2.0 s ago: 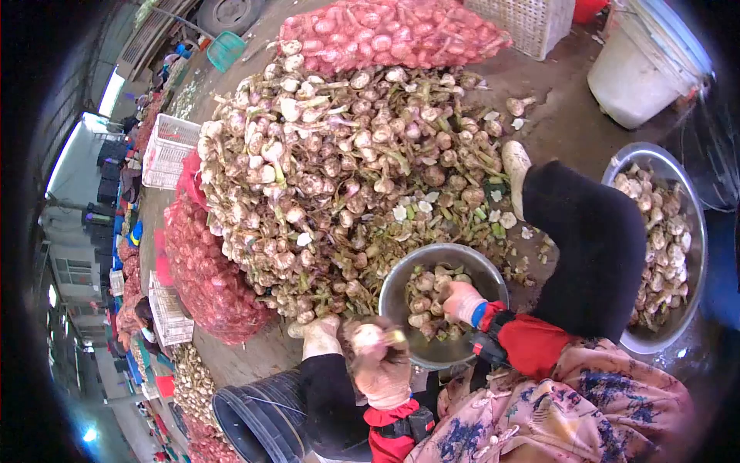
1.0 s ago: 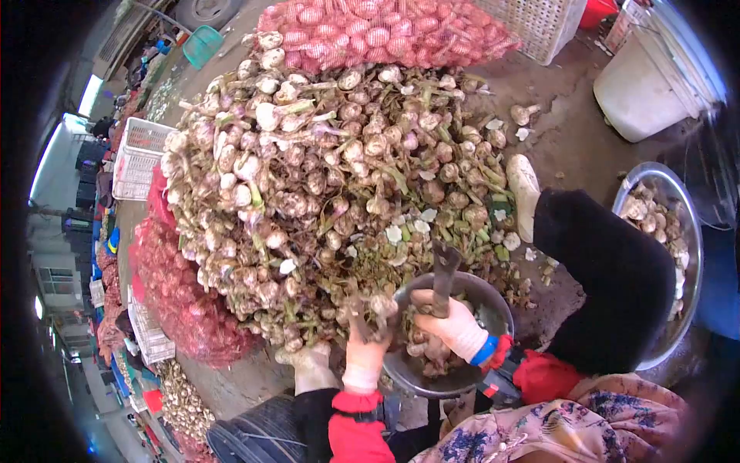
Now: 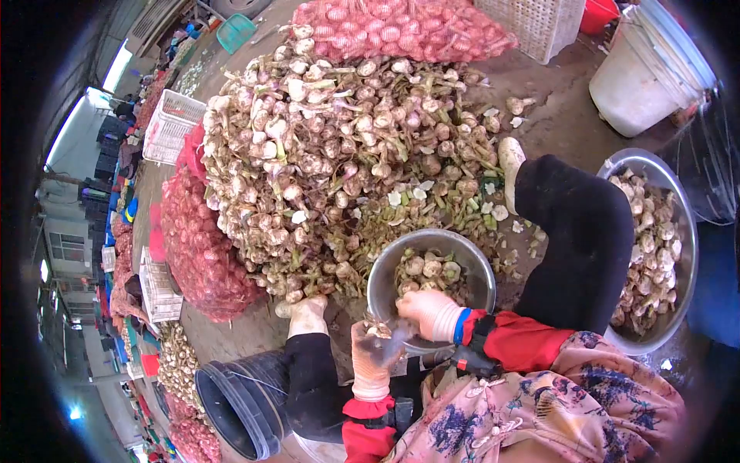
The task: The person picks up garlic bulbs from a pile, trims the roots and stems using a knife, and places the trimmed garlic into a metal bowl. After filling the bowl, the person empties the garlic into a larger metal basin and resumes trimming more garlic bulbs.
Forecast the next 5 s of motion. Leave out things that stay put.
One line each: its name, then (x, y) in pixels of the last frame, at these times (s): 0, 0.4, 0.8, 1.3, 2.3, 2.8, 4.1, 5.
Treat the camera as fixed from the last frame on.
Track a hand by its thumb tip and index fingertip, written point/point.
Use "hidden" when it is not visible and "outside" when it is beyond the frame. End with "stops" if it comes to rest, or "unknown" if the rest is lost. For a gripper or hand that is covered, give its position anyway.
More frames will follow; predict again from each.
knife: (393, 337) (383, 315) (410, 285) (413, 252) (358, 352) (368, 314) (426, 247) (371, 342)
garlic bulb: (375, 331) (332, 325) (356, 310) hidden hidden hidden hidden hidden
garlic bulb: hidden hidden hidden hidden (347, 336) (317, 356) hidden hidden
garlic bulb: hidden hidden hidden hidden hidden hidden (342, 255) (363, 326)
left hand: (393, 344)/(374, 324) (334, 329)/(338, 319) (361, 320)/(361, 299) (344, 270)/(341, 277) (376, 350)/(346, 326) (318, 358)/(309, 342) (354, 266)/(350, 258) (390, 338)/(364, 319)
right hand: (422, 316)/(415, 308) (403, 314)/(395, 306) (419, 292)/(413, 279) (409, 275)/(416, 260) (392, 336)/(380, 329) (390, 315)/(384, 306) (410, 271)/(418, 262) (403, 329)/(391, 322)

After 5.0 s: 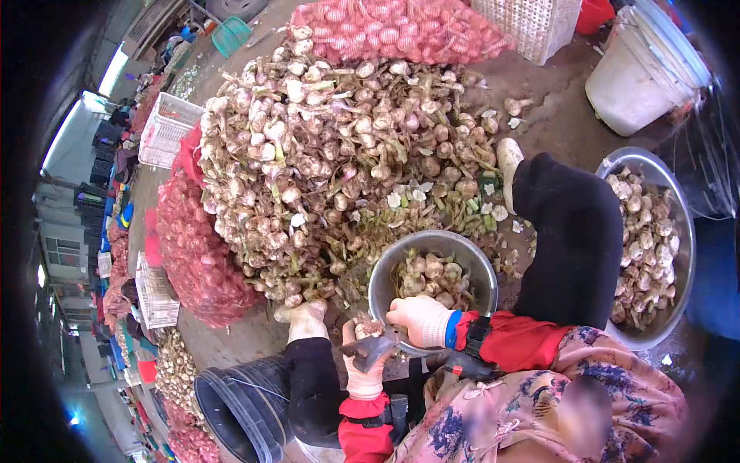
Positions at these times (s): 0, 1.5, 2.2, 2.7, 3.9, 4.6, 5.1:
knife: (376, 345) (420, 252) (417, 257) (405, 258) (396, 265) (364, 317) (363, 370)
garlic bulb: hidden hidden hidden hidden (350, 311) (338, 338) (357, 348)
left hand: (395, 340)/(369, 322) (358, 243)/(355, 236) (336, 301)/(331, 302) (344, 314)/(332, 303) (353, 311)/(341, 306) (363, 339)/(344, 322) (382, 359)/(344, 336)
right hand: (408, 331)/(396, 324) (411, 279)/(418, 266) (411, 288)/(416, 273) (401, 290)/(405, 271) (395, 298)/(395, 285) (373, 349)/(360, 335) (401, 347)/(389, 341)

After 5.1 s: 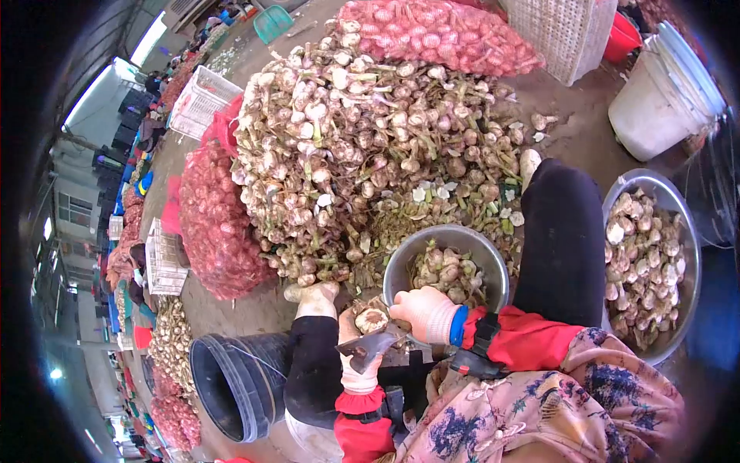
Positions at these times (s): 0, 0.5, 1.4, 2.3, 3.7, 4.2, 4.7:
knife: (372, 344) (419, 267) (434, 244) (409, 244) (427, 275) (436, 235) (424, 236)
garlic bulb: (371, 319) (357, 331) hidden hidden hidden hidden hidden
garlic bulb: hidden hidden (367, 269) (358, 258) (351, 297) hidden hidden
garlic bulb: hidden hidden hidden hidden hidden (287, 212) (338, 249)
left hand: (394, 333)/(360, 307) (377, 339)/(344, 315) (377, 275)/(362, 265) (367, 261)/(364, 252) (356, 297)/(364, 283) (303, 208)/(277, 215) (355, 259)/(353, 254)
right hand: (413, 325)/(402, 318) (421, 280)/(421, 271) (424, 267)/(429, 254) (403, 276)/(400, 267) (431, 288)/(429, 276) (424, 260)/(426, 249) (415, 267)/(417, 259)

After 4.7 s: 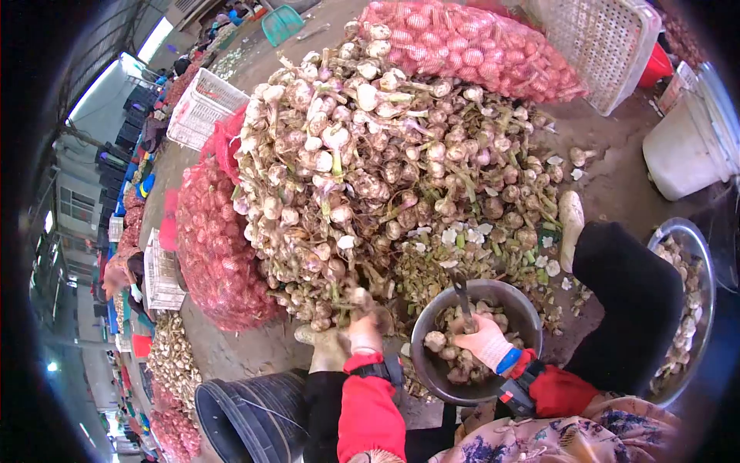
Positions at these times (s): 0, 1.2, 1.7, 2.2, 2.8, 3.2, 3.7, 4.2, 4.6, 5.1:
knife: (464, 301) (481, 330) (429, 396) (473, 309) (439, 338) (413, 404) (475, 328) (445, 357) (471, 312) (468, 299)
garlic bulb: (360, 301) (438, 431) (400, 395) hidden hidden hidden hidden hidden hidden hidden
garlic bulb: hidden hidden hidden hidden (383, 324) (412, 391) (411, 411) (397, 401) hidden hidden
left hand: (380, 313)/(376, 306) (462, 426)/(436, 415) (413, 399)/(414, 387) (388, 330)/(392, 331) (394, 339)/(378, 315) (432, 401)/(413, 380) (433, 415)/(402, 395) (425, 404)/(418, 390) (394, 329)/(382, 316) (399, 309)/(381, 287)
right hand: (454, 337)/(455, 325) (485, 354)/(482, 345) (450, 385)/(446, 376) (463, 335)/(467, 318) (445, 346)/(446, 335) (453, 394)/(445, 384) (477, 343)/(473, 335) (459, 362)/(453, 351) (461, 335)/(467, 317) (457, 330)/(464, 316)

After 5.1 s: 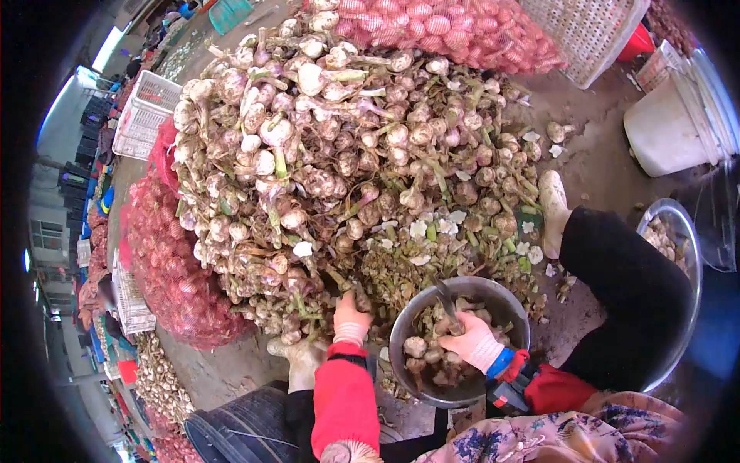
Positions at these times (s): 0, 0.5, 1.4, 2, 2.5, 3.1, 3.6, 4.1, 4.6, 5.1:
knife: (447, 304) (406, 417) (445, 346) (425, 372) (448, 309) (442, 315) (424, 423) (417, 451) (426, 430) (474, 316)
garlic bulb: (361, 301) (399, 404) (395, 453) (386, 434) hidden hidden hidden hidden hidden hidden
large garlic bulb: hidden hidden hidden hidden hidden (337, 298) (392, 431) (400, 426) (408, 431) outside
left hand: (371, 314)/(349, 292) (427, 413)/(397, 390) (418, 452)/(389, 434) (360, 446)/(392, 435) (351, 315)/(338, 306) (361, 343)/(371, 331) (425, 434)/(407, 415) (397, 433)/(399, 414) (421, 434)/(418, 422) outside
right hand: (438, 341)/(444, 322) (446, 402)/(434, 394) (462, 360)/(454, 349) (433, 376)/(426, 365) (439, 347)/(440, 325) (429, 356)/(425, 339) (448, 423)/(436, 413) (460, 426)/(445, 421) (455, 410)/(444, 401) (469, 338)/(465, 328)

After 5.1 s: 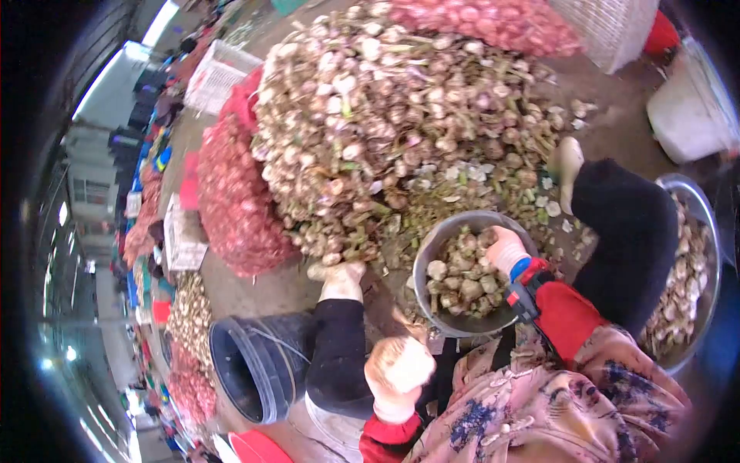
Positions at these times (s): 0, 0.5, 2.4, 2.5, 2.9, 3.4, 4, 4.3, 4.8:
knife: (487, 237) (420, 286) (462, 206) (456, 208) (449, 226) (416, 330) (427, 344) (457, 233) (422, 297)
large garlic bulb: (406, 362) (392, 323) hidden hidden hidden hidden hidden hidden hidden
large garlic bulb: hidden hidden hidden hidden (379, 218) (408, 301) (416, 326) (409, 334) (393, 297)
left hand: (389, 352)/(400, 339) (421, 310)/(411, 303) (376, 213)/(366, 218) (382, 197)/(350, 205) (398, 247)/(396, 234) (425, 318)/(393, 285) (432, 340)/(411, 313) (386, 328)/(400, 313) (387, 317)/(396, 284)
right hand: (481, 257)/(479, 249) (427, 338)/(414, 321) (445, 242)/(447, 238) (443, 244)/(442, 241) (437, 249)/(437, 245) (456, 313)/(441, 305) (458, 312)/(449, 304) (474, 259)/(471, 243) (449, 292)/(442, 279)

